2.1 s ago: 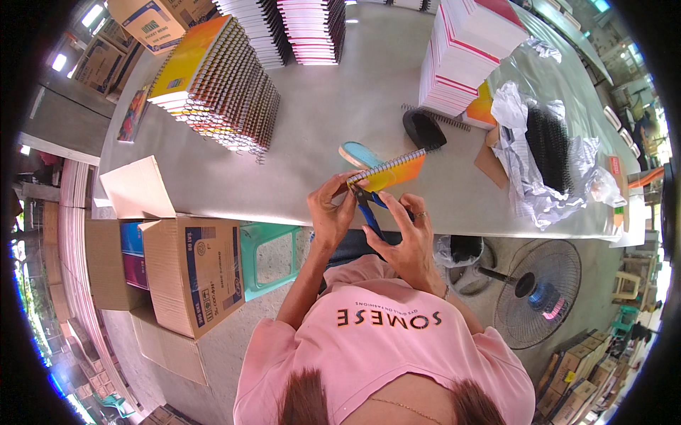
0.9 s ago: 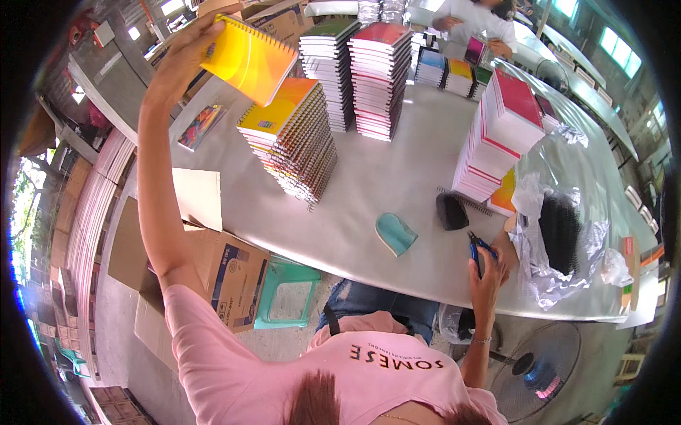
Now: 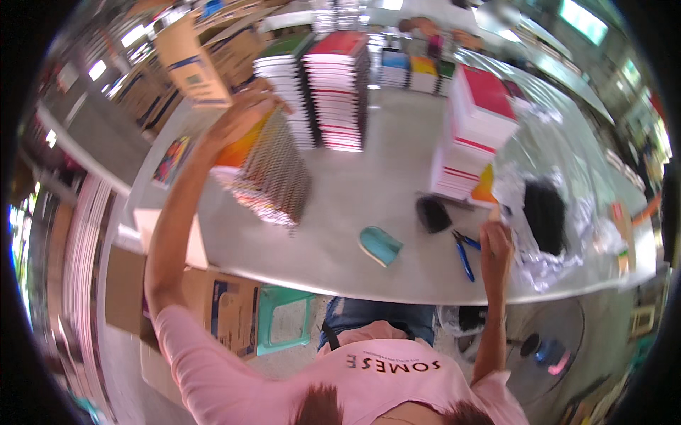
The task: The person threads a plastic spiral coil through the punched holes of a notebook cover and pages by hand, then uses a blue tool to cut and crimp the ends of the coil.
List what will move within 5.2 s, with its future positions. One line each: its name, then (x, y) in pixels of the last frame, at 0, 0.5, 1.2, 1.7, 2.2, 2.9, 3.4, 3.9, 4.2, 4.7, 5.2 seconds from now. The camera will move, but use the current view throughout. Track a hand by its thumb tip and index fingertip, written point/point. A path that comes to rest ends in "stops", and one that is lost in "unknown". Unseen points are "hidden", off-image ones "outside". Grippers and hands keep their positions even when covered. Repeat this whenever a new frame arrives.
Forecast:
yellow-orange notebook: hidden (489, 179) (497, 139) (464, 246) (404, 268) (376, 259) (376, 262) (375, 257) (374, 256) (374, 257) (371, 250)
black spiral coil: hidden hidden hidden hidden hidden (559, 224) (573, 214) (430, 257) (436, 253) stops
left hand: (275, 106)/(288, 113) (315, 143)/(327, 128) (386, 235)/(406, 208) (451, 244)/(472, 223) (388, 269)/(405, 256) (369, 270)/(381, 255) (381, 269)/(383, 254) (406, 263)/(390, 252) (406, 262)/(388, 253) (403, 261)/(389, 249) (386, 255)/(362, 235)
right hand: (482, 232)/(483, 226) (482, 157)/(489, 148) (498, 135)/(506, 133) (470, 247)/(475, 233) (422, 268)/(424, 256) (555, 235)/(557, 234) (570, 229)/(570, 220) (421, 259)/(424, 249) (418, 259)/(421, 250) (417, 258)/(420, 251) (409, 254)/(411, 250)

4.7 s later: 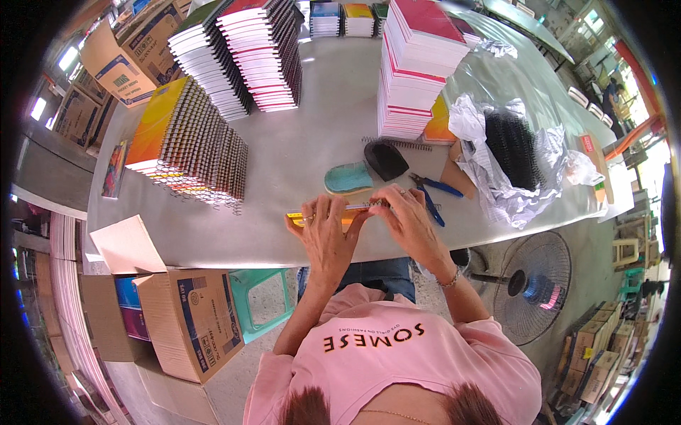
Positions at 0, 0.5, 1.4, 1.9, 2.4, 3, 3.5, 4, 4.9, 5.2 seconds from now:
yellow-orange notebook: (330, 217) (327, 210) (317, 219) (317, 216) (316, 214) (312, 212) (314, 215) (313, 212) (326, 219) (349, 209)
teal rubber sole piece: (348, 177) (348, 177) (341, 177) (369, 224) (354, 214) (348, 208) (347, 199) (332, 225) (333, 192) (332, 187)
black spiral coil: (398, 203) (394, 202) (371, 243) (387, 237) (366, 236) (356, 232) (343, 230) (359, 240) (337, 223) (352, 200)
left hand: (363, 216)/(344, 206) (343, 212)/(311, 196) (320, 228)/(292, 207) (331, 228)/(295, 200) (333, 228)/(291, 190) (331, 230)/(287, 182) (335, 232)/(297, 184) (334, 233)/(303, 188) (341, 231)/(309, 188) (330, 212)/(316, 199)
right hand: (377, 211)/(379, 202) (366, 208)/(368, 204) (335, 201)/(345, 173) (390, 229)/(372, 216) (365, 236)/(357, 220) (351, 232)/(347, 216) (347, 226)/(345, 207) (339, 233)/(337, 219) (330, 212)/(331, 190) (411, 191)/(424, 170)

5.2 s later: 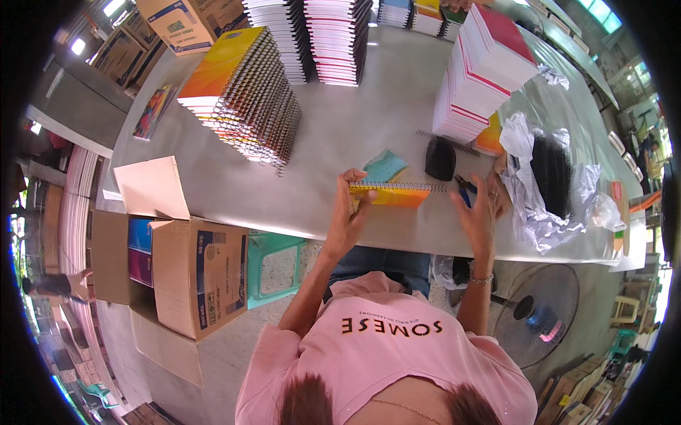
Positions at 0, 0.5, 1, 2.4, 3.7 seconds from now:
yellow-orange notebook: (390, 195) (394, 197) (399, 190) (203, 42) (218, 60)
blue-handled cutting pliers: (465, 189) (442, 208) (379, 219) (483, 195) (488, 199)
black spiral coil: (398, 186) (402, 187) (395, 184) (176, 29) hidden
left hand: (374, 194)/(362, 178) (370, 194)/(367, 187) (361, 199)/(367, 184) (158, 63)/(161, 66) (229, 158)/(219, 159)
right hand: (453, 192)/(469, 175) (432, 225)/(452, 197) (374, 238)/(390, 206) (476, 201)/(485, 189) (482, 117)/(484, 105)

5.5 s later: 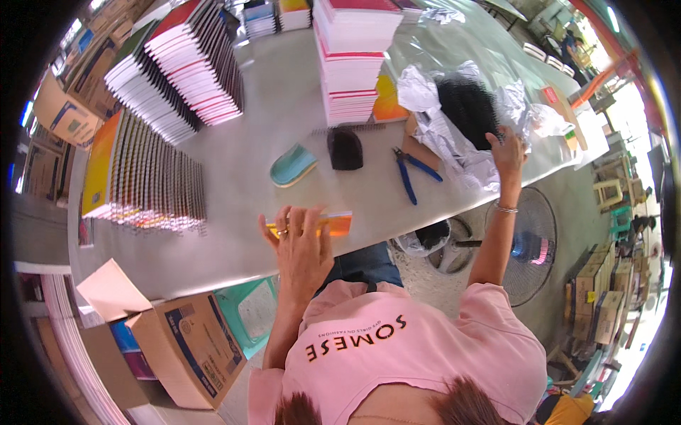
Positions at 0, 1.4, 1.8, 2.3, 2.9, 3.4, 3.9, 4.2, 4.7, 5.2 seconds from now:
yellow-orange notebook: (317, 225) (296, 229) (295, 229) (291, 230) (293, 227) (288, 226) (281, 233) stops
teal rubber sole piece: (293, 166) (293, 166) (293, 166) (293, 166) (293, 166) (293, 166) (282, 171) (282, 179) (299, 233) (302, 219)
black spiral coil: hidden (459, 151) (351, 208) (360, 203) (347, 205) (352, 197) (345, 223) (346, 233) (325, 244) (343, 238)
left hand: (328, 227)/(321, 214) (328, 221)/(301, 220) (330, 224)/(303, 220) (331, 223)/(302, 220) (320, 221)/(300, 215) (303, 220)/(262, 212) (296, 236)/(251, 225) (304, 240)/(251, 222) (305, 239)/(253, 219) (309, 239)/(243, 206)
right hand: (491, 133)/(501, 126) (471, 145)/(460, 133) (342, 216)/(336, 206) (344, 216)/(334, 210) (337, 215)/(332, 204) (324, 214)/(325, 204) (292, 183)/(293, 154) (290, 192)/(289, 168) (328, 241)/(312, 220) (319, 234)/(313, 214)

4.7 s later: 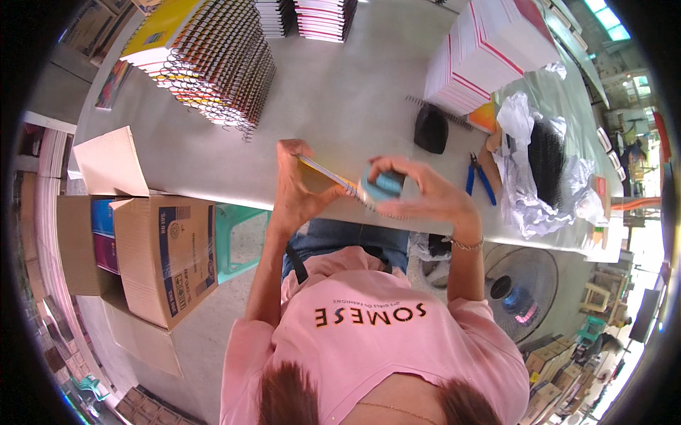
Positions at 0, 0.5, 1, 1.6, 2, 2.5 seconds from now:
yellow-orange notebook: (326, 176) (328, 173) (332, 173) (325, 171) (341, 181) (331, 187)
teal rubber sole piece: (380, 187) (387, 173) (380, 166) (368, 204) (373, 170) (360, 178)
black spiral coil: (372, 208) (392, 210) (387, 206) (374, 199) (365, 194) (359, 203)
left hand: (353, 193)/(310, 149) (356, 195)/(304, 130) (358, 195)/(313, 130) (351, 194)/(316, 140) (347, 189)/(325, 150) (330, 177)/(326, 157)
right hand: (384, 207)/(375, 178) (379, 196)/(379, 173) (375, 180)/(377, 159) (379, 224)/(364, 190) (369, 191)/(360, 169) (356, 208)/(354, 175)

